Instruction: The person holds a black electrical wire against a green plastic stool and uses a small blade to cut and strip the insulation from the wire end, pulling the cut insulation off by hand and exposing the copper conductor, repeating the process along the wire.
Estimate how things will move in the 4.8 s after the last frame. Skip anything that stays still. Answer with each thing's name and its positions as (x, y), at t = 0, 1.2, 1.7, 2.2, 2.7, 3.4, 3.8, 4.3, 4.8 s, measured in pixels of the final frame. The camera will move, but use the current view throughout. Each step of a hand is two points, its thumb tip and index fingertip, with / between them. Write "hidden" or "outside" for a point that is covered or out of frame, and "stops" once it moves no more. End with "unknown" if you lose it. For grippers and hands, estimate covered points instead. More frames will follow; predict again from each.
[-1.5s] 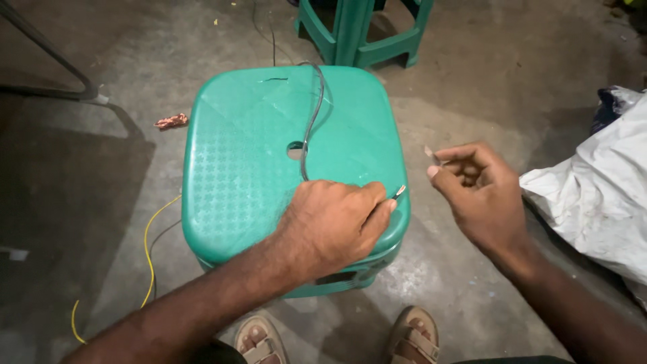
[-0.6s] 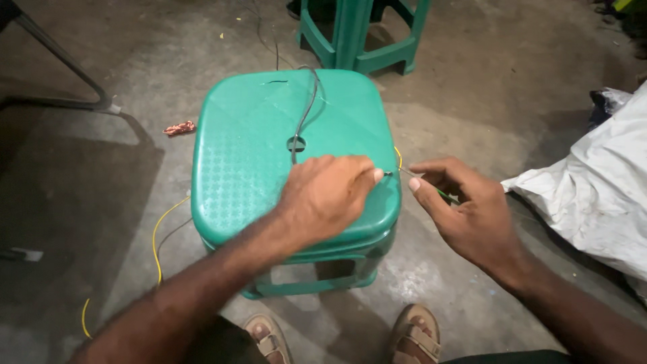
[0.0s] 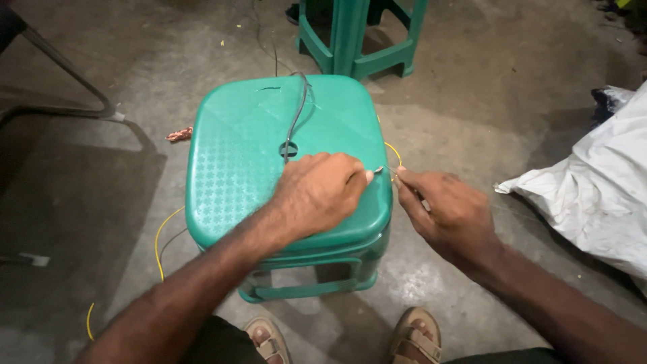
black electrical wire: (288, 140) (290, 143) (284, 169) (224, 206) (274, 181) (299, 169) (292, 166) stops
green-handled utility knife: (419, 197) (421, 181) (427, 231) (418, 257) (446, 224) (420, 220) (395, 200) (397, 211) (398, 203)
left hand: (367, 177)/(351, 188) (355, 209)/(364, 187) (357, 235)/(366, 217) (315, 270)/(317, 252) (348, 261)/(350, 222) (343, 242)/(361, 209) (326, 232)/(353, 196) (321, 230)/(349, 196) (323, 230)/(350, 202)
right hand: (399, 193)/(401, 173) (392, 177)/(394, 197) (388, 227)/(389, 212) (371, 250)/(371, 237) (429, 225)/(413, 197) (396, 220)/(394, 204) (390, 200)/(398, 219) (389, 198)/(395, 218) (389, 193)/(394, 205)

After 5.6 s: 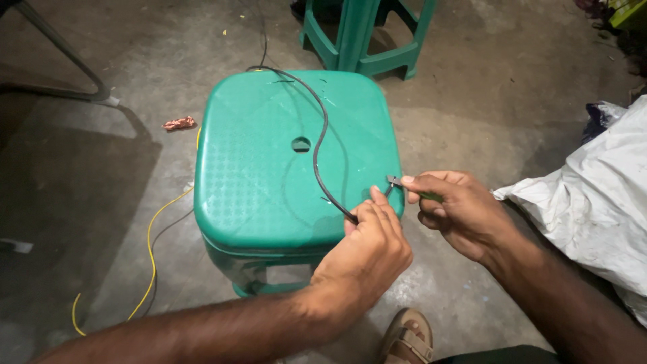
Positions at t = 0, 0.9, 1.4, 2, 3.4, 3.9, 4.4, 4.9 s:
black electrical wire: (316, 152) (312, 152) (308, 153) (317, 159) (319, 162) (319, 168) stops
green-handled utility knife: (417, 190) (408, 185) (448, 171) (419, 201) (407, 193) (413, 209) (402, 197) (430, 176)
left hand: (347, 219)/(371, 196) (344, 219)/(365, 198) (339, 223)/(366, 191) (345, 223)/(375, 192) (354, 214)/(369, 196) (351, 226)/(372, 199) (349, 229)/(373, 202) (362, 218)/(373, 201)
right hand: (410, 181)/(412, 192) (408, 178)/(410, 197) (450, 158)/(441, 174) (413, 192)/(424, 214) (405, 186)/(410, 208) (404, 194)/(412, 218) (402, 192)/(405, 215) (434, 176)/(435, 201)

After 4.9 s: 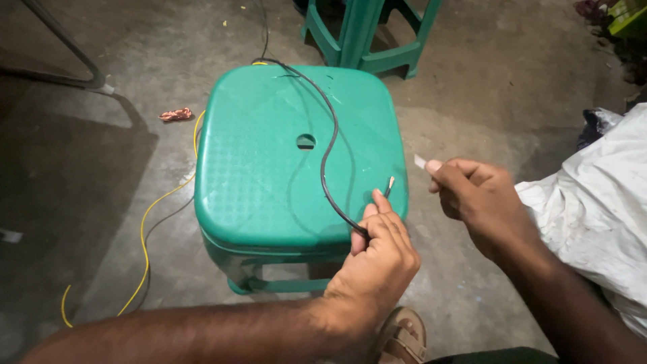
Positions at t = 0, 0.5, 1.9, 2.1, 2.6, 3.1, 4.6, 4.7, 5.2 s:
black electrical wire: (325, 157) (333, 159) (332, 161) (329, 162) (326, 164) (320, 167) (291, 158) (293, 156) (298, 150)
green-handled utility knife: (431, 169) (405, 194) (408, 187) (406, 188) (445, 170) (444, 182) (447, 185) (449, 185) (455, 191)
left hand: (363, 207)/(374, 191) (367, 204)/(377, 191) (360, 212)/(376, 199) (357, 214)/(373, 201) (352, 217)/(368, 203) (353, 238)/(375, 206) (369, 209)/(370, 204) (374, 204)/(373, 196) (381, 188)/(377, 183)
right hand: (434, 168)/(434, 193) (405, 185)/(415, 208) (412, 177)/(414, 201) (412, 179)/(413, 202) (441, 153)/(440, 179) (444, 174)/(430, 184) (422, 191)/(416, 199) (429, 194)/(416, 199) (448, 172)/(434, 184)

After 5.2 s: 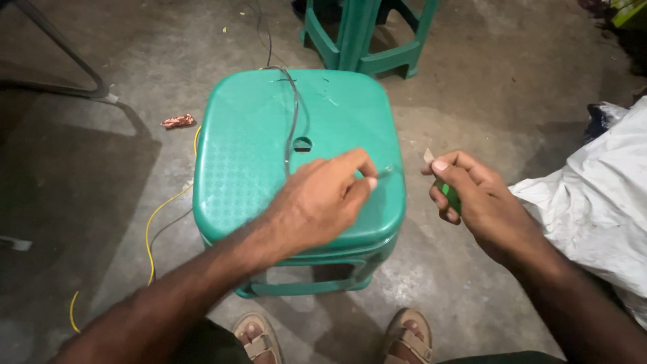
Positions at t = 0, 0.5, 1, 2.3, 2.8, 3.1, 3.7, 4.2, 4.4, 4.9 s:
black electrical wire: (288, 149) (297, 150) (296, 150) (293, 146) (294, 151) (294, 151) (296, 151) (292, 158) (291, 164) (295, 172)
green-handled utility knife: (445, 185) (416, 194) (420, 199) (426, 170) (404, 193) (405, 193) (426, 174) (424, 181) (423, 184) (432, 195)
left hand: (369, 183)/(366, 179) (373, 189)/(370, 190) (377, 192)/(372, 193) (371, 195)/(366, 197) (372, 195)/(367, 193) (373, 198)/(368, 195) (372, 206)/(367, 204) (376, 207)/(363, 201) (379, 214)/(367, 206) (382, 211)/(368, 213)
right hand: (437, 166)/(424, 179) (414, 189)/(411, 211) (417, 185)/(416, 209) (428, 164)/(427, 180) (406, 186)/(408, 210) (406, 183)/(412, 211) (427, 167)/(427, 185) (416, 187)/(410, 176) (422, 192)/(412, 186) (429, 207)/(425, 205)

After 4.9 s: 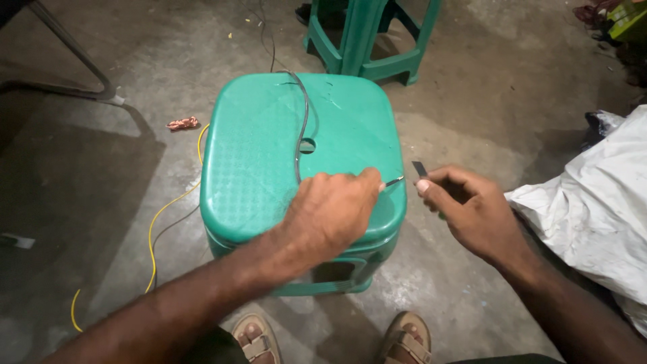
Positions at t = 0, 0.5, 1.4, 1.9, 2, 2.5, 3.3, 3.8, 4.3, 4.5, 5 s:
black electrical wire: (298, 152) (301, 136) (334, 227) (259, 214) (258, 213) (265, 189) (284, 178) (283, 181) (286, 187) (285, 190) (285, 197)
green-handled utility knife: (426, 178) (446, 188) (450, 194) (452, 198) (451, 197) (451, 183) (437, 197) (422, 189) (423, 191) (423, 194) (422, 187)
left hand: (378, 188)/(366, 191) (378, 179)/(354, 186) (303, 261)/(262, 298) (402, 238)/(398, 211) (410, 222)/(399, 203) (377, 202)/(384, 195) (399, 192)/(396, 182) (406, 189)/(392, 188) (404, 198)/(393, 194) (406, 198)/(394, 196) (408, 202)/(396, 194)
right hand: (423, 188)/(419, 188) (412, 193)/(414, 188) (412, 194)/(412, 201) (416, 203)/(423, 212) (414, 200)/(423, 212) (452, 168)/(427, 177) (424, 199)/(427, 179) (424, 206)/(424, 182) (427, 210)/(428, 181) (429, 209)/(429, 181) (426, 196)/(425, 171)

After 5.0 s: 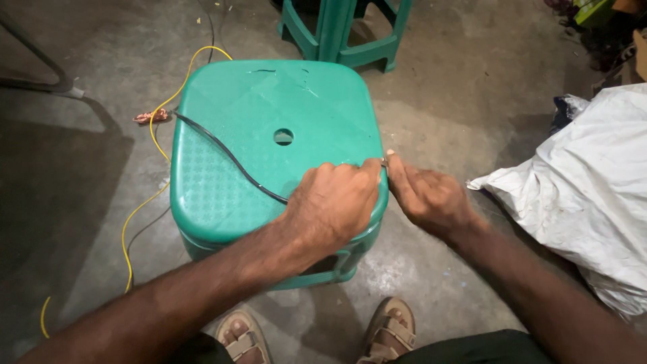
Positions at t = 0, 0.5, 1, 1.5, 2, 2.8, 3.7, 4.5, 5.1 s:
black electrical wire: (253, 182) (239, 195) (238, 190) (237, 181) (254, 169) (248, 170) (243, 178) (246, 181) (250, 182)
green-handled utility knife: (389, 168) (447, 139) (420, 168) (428, 181) (416, 188) (392, 175) (404, 181) (396, 180) (398, 177)
left hand: (374, 183)/(363, 175) (368, 209)/(355, 208) (368, 203)/(356, 195) (352, 197)/(351, 189) (382, 162)/(366, 174) (373, 176)/(355, 189) (367, 178)/(350, 190) (377, 175)/(355, 191) (383, 178)/(360, 193)
right hand: (393, 177)/(391, 152) (437, 154)/(441, 143) (413, 167)/(421, 167) (411, 185)/(409, 165) (406, 195)/(412, 179) (395, 195)/(394, 170) (402, 192)/(406, 174) (414, 206)/(402, 177) (415, 211)/(407, 191)

